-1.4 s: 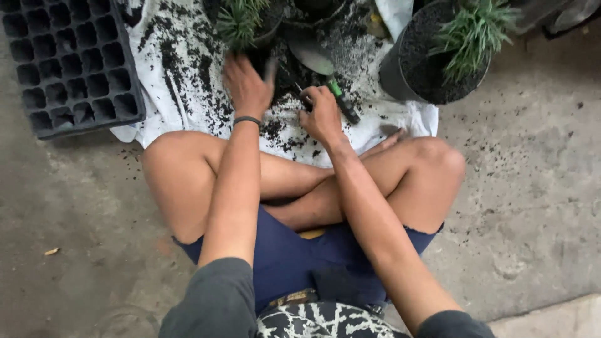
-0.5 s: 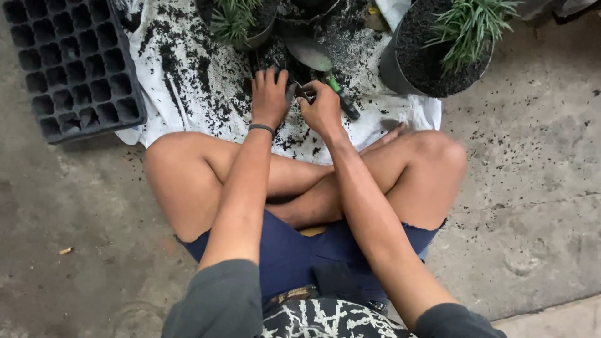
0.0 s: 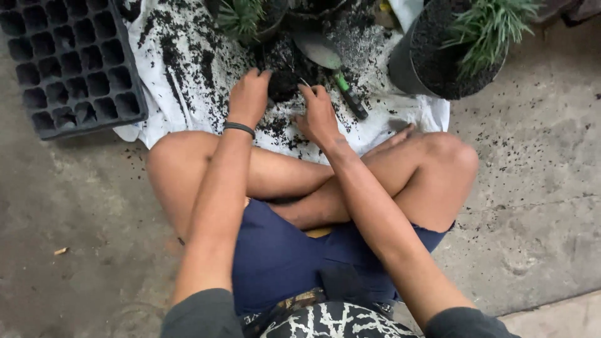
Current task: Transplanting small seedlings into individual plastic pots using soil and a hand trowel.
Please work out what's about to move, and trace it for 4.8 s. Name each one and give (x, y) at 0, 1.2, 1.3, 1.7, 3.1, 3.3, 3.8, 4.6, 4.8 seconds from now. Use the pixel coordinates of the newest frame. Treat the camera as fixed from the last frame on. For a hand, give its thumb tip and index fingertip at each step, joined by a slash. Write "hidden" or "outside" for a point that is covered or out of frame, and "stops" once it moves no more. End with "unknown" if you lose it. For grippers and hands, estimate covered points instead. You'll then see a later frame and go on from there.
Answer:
black plastic pot with several spiky green seedlings: (247, 15) (247, 15) (247, 15) (247, 15) (247, 15) (247, 15) (298, 39) (329, 82) (327, 82)
left hand: (258, 89)/(266, 74) (257, 74)/(249, 53) (263, 70)/(250, 54) (257, 50)/(233, 36) (291, 57)/(263, 26) (238, 14)/(204, 9) (263, 35)/(246, 16) (299, 83)/(292, 67) (297, 81)/(288, 63)
right hand: (298, 115)/(302, 86) (288, 86)/(279, 80) (292, 86)/(280, 78) (296, 51)/(291, 43) (312, 65)/(322, 32) (320, 65)/(339, 42) (328, 49)/(325, 42) (367, 92)/(365, 82) (367, 89)/(362, 77)

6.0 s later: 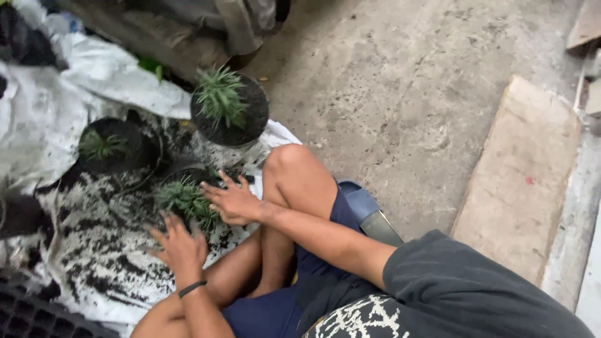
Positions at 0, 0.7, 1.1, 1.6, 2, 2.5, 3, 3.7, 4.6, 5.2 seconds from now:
black plastic pot with several spiky green seedlings: (191, 199) (189, 184) (191, 190) (186, 198) (184, 193) (182, 193) (178, 200) (156, 151) (172, 155) (175, 145)
left hand: (199, 231)/(171, 212) (195, 210)/(173, 199) (191, 210)/(172, 203) (191, 209)/(170, 200) (192, 214)/(167, 205) (189, 216)/(167, 205) (166, 226)/(154, 214) (149, 228)/(138, 227) (159, 231)/(151, 231) (165, 231)/(149, 233)
right hand: (213, 207)/(204, 192) (223, 190)/(206, 174) (210, 190)/(211, 182) (215, 191)/(211, 187) (218, 189)/(198, 173) (209, 180)/(223, 164) (197, 195)/(208, 180) (178, 156)/(195, 139) (195, 152)/(197, 148) (177, 199)/(198, 186)

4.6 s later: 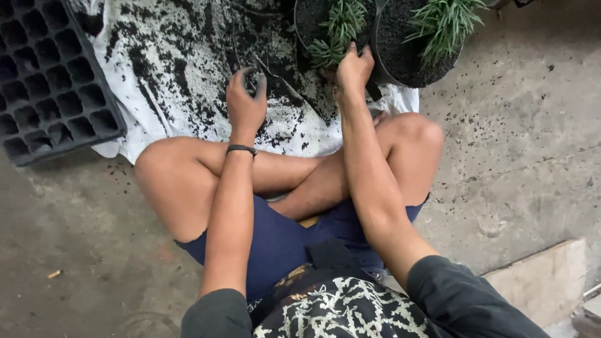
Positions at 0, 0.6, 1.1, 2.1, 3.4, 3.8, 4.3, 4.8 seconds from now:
black plastic pot with several spiky green seedlings: (334, 25) (359, 7) stops
left hand: (263, 79)/(253, 71) (266, 85)/(247, 71) (245, 41)/(234, 30) (264, 63)/(249, 38) (285, 97)/(282, 71) (282, 100)/(258, 69) (297, 91)/(282, 51) (306, 77)/(295, 44)
right hand: (355, 46)/(353, 43) (308, 70)/(321, 77) (254, 80)/(254, 54) (274, 77)/(275, 56) (301, 84)/(302, 75) (314, 87)/(314, 76) (331, 66)/(331, 61) (317, 78)/(318, 53)

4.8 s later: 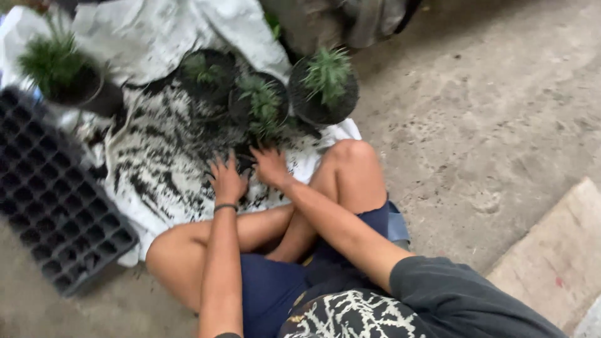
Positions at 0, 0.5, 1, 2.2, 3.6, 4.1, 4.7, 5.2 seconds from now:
black plastic pot with several spiky green seedlings: (258, 103) (258, 103) (258, 103) (258, 103) (258, 103) (252, 101) (241, 124) (248, 133)
left hand: (248, 170)/(230, 152) (235, 177)/(216, 170) (235, 171)/(219, 151) (223, 172)/(209, 159) (212, 166)/(203, 161) (232, 117)/(229, 124) (225, 143)/(219, 149) (274, 176)/(244, 142)
right hand: (257, 167)/(251, 149) (253, 169)/(249, 156) (251, 171)/(250, 162) (270, 151)/(274, 153) (240, 160)/(237, 155) (274, 119)/(273, 111) (264, 146)/(261, 126) (270, 157)/(267, 137)

